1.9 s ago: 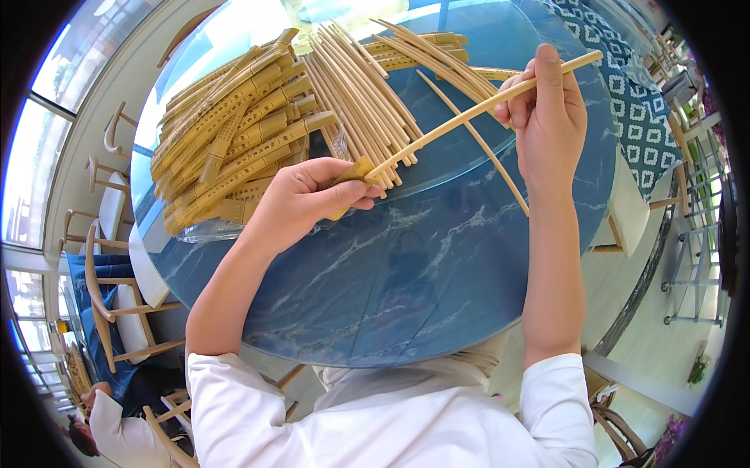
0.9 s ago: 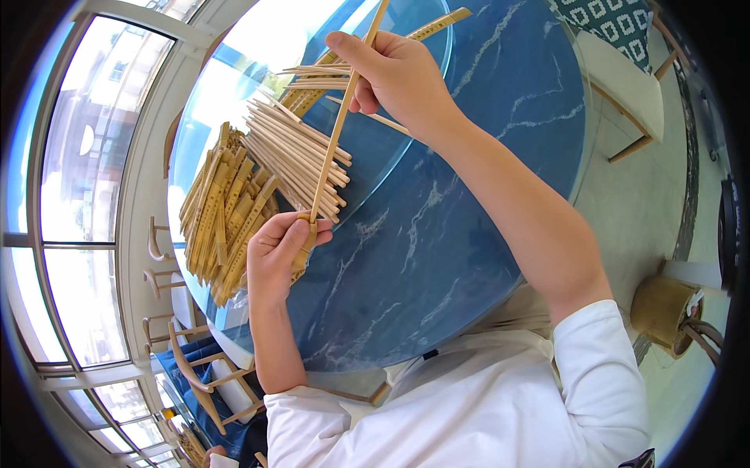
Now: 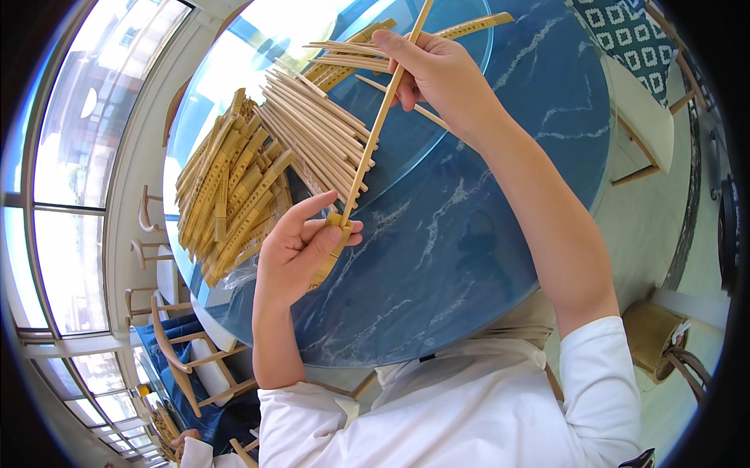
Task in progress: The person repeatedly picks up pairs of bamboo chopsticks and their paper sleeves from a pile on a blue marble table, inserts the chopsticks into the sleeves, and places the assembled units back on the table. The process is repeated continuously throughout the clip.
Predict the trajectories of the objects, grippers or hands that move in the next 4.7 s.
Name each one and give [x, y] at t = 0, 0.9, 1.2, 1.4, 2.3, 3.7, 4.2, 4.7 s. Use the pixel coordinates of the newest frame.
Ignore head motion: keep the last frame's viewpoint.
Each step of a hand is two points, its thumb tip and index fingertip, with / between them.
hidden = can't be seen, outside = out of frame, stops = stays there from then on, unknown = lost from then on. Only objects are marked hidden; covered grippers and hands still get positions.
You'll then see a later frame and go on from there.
yellow paper chopstick sleeve: [325, 264] [307, 270] [309, 276] [312, 279] [307, 247] [306, 204] [304, 209] [303, 210]
bamboo chopstick: [384, 109] [358, 159] [336, 205] [332, 226] hidden hidden hidden hidden
bamboo chopstick: [422, 111] [422, 111] [422, 111] [422, 111] [422, 111] outside [390, 34] [349, 106]
left hand: [333, 230]/[333, 190] [320, 215]/[325, 179] [324, 218]/[327, 178] [326, 218]/[329, 179] [309, 203]/[326, 208] [306, 200]/[316, 203] stops
right hand: [376, 37]/[389, 73] [369, 89]/[364, 117] [341, 145]/[338, 172] [332, 169]/[334, 192] [323, 138]/[307, 138] [426, 0]/[388, 6] [407, 9]/[390, 32] [350, 86]/[358, 109]

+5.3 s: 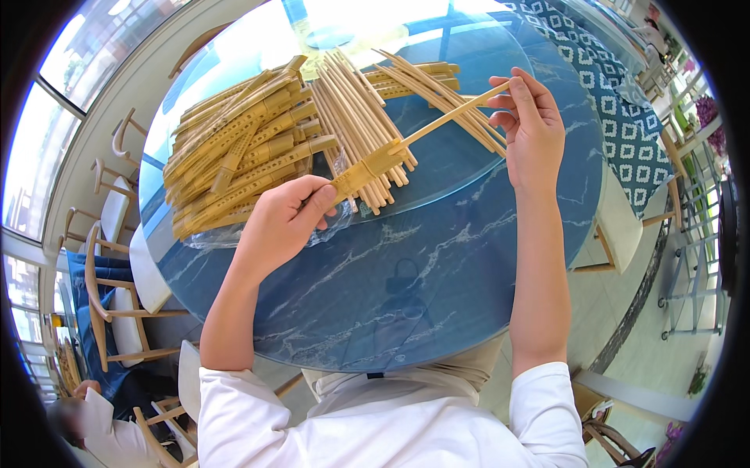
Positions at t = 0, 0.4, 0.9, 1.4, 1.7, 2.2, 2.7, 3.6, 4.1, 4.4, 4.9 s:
yellow paper chopstick sleeve: [325, 197] [320, 193] [318, 189] [320, 187] [326, 189] [227, 111] hidden hidden hidden hidden hidden
yellow paper chopstick sleeve: hidden hidden hidden hidden hidden hidden hidden hidden hidden [320, 195] [365, 108]
left hand: [330, 190]/[334, 196] [325, 185]/[327, 190] [325, 181]/[327, 188] [326, 185]/[327, 185] [333, 202]/[327, 185] [213, 126]/[210, 114] [273, 166]/[266, 153] [309, 202]/[296, 202] [311, 195]/[304, 192] [347, 203]/[338, 182] [294, 173]/[279, 144]
right hand: [518, 79]/[511, 70] [445, 96]/[425, 104] [394, 131]/[381, 125] [378, 150]/[374, 128] [398, 129]/[389, 133] [412, 119]/[399, 127] [377, 172]/[380, 165] [366, 186]/[367, 180] [363, 188]/[361, 176] [370, 179]/[369, 165] [470, 91]/[461, 88]

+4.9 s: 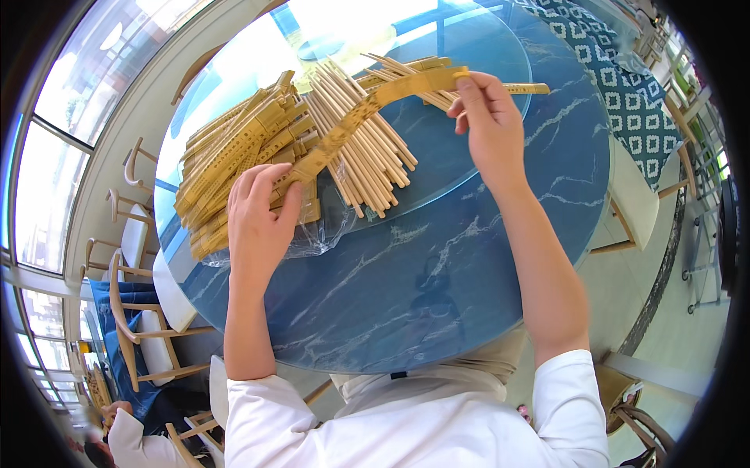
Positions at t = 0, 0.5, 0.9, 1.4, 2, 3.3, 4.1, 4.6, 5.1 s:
yellow paper chopstick sleeve: [357, 115] [314, 217] [299, 223] [298, 221] [322, 240] [322, 263] [330, 274] stops
bamboo chopstick: hidden hidden [434, 89] [407, 79] [369, 96] [451, 99] [434, 107] [438, 107] [420, 117]
left hand: [298, 186]/[280, 159] [350, 203]/[347, 192] [344, 200]/[340, 191] [346, 198]/[323, 186] [369, 221]/[350, 198] [357, 206]/[364, 199] [361, 208]/[377, 209] [365, 215]/[378, 203] [366, 222]/[380, 200]
right hand: [459, 82]/[451, 81] [394, 155]/[393, 145] [475, 117]/[477, 113] [462, 103]/[444, 97] [407, 149]/[385, 117] [406, 151]/[404, 128] [399, 166]/[394, 143] [406, 165]/[401, 143] [398, 162]/[393, 149]

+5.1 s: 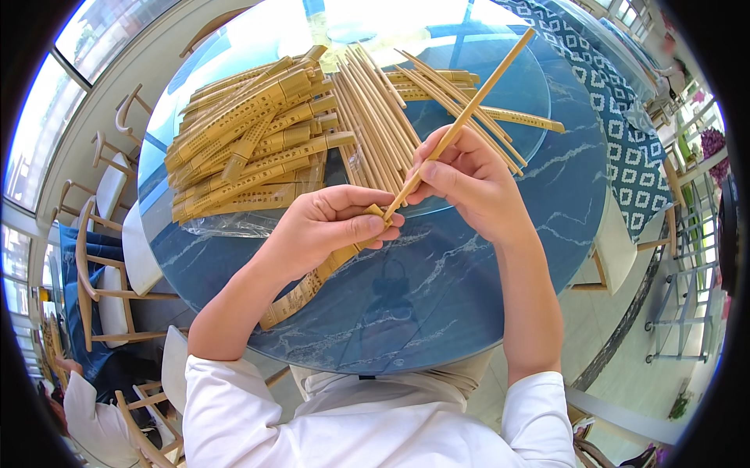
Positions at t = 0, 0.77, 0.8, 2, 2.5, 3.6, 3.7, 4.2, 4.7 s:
yellow paper chopstick sleeve: [327, 268] [323, 269] [324, 269] [324, 272] [320, 264] [349, 227] [349, 227] [357, 215] [352, 216]
bamboo chopstick: [457, 126] [446, 160] [439, 165] [392, 184] [370, 195] hidden hidden hidden hidden
left hand: [376, 217]/[392, 198] [378, 217]/[391, 198] [378, 217]/[391, 197] [368, 204]/[381, 182] [359, 196]/[370, 167] [362, 193]/[363, 203] [360, 193]/[361, 201] [359, 189]/[362, 197] [354, 192]/[357, 198]
right hand: [426, 165]/[422, 151] [410, 180]/[416, 185] [406, 184]/[412, 189] [426, 141]/[426, 136] [397, 206]/[373, 192] [425, 144]/[423, 151] [430, 139]/[425, 149] [475, 147]/[482, 144] [471, 138]/[476, 140]

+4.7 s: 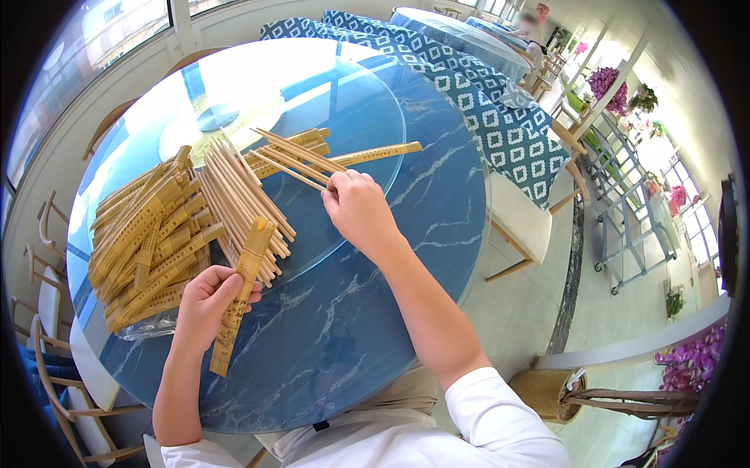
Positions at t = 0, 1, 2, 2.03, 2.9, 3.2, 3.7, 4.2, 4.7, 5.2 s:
yellow paper chopstick sleeve: [241, 295] [244, 297] [242, 294] [242, 293] [240, 300] [244, 296] [238, 295] [240, 295] [244, 287] [127, 206]
bamboo chopstick: [305, 180] [365, 172] [289, 218] [289, 218] [275, 212] [271, 217] hidden hidden hidden hidden
left hand: [236, 275]/[242, 279] [241, 274]/[246, 280] [238, 281]/[241, 287] [239, 282]/[242, 287] [236, 280]/[240, 284] [238, 275]/[244, 281] [236, 275]/[242, 279] [238, 276]/[243, 280] [245, 282]/[249, 273] [112, 237]/[107, 216]
right hand: [325, 192]/[332, 191] [447, 128]/[424, 135] [329, 156]/[318, 177] [328, 156]/[317, 174] [297, 186]/[293, 155] [291, 197]/[274, 174] [272, 226]/[255, 209] [275, 224]/[273, 222] [282, 210]/[278, 204] [291, 188]/[282, 182]

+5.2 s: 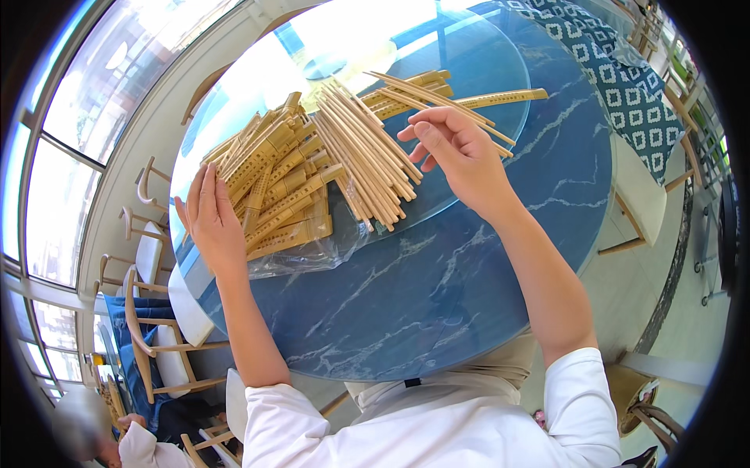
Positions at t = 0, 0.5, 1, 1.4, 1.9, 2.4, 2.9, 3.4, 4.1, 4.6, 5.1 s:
left hand: [218, 183]/[212, 164] [247, 188]/[235, 164] [304, 204]/[304, 191] [334, 229]/[328, 219] [320, 235]/[318, 219] [321, 238]/[318, 220] [320, 237]/[318, 223] [321, 236]/[319, 224] [327, 236]/[319, 224] [315, 238]/[314, 228] [319, 227]/[309, 229]
right hand: [420, 126]/[409, 121] [411, 140]/[402, 139] [400, 172]/[400, 166] [396, 184]/[400, 180] [389, 191]/[392, 185] [387, 193]/[391, 190] [385, 194]/[389, 190] [386, 195]/[391, 193] [393, 195]/[397, 190] [389, 198]/[394, 193] [384, 199]/[392, 197]

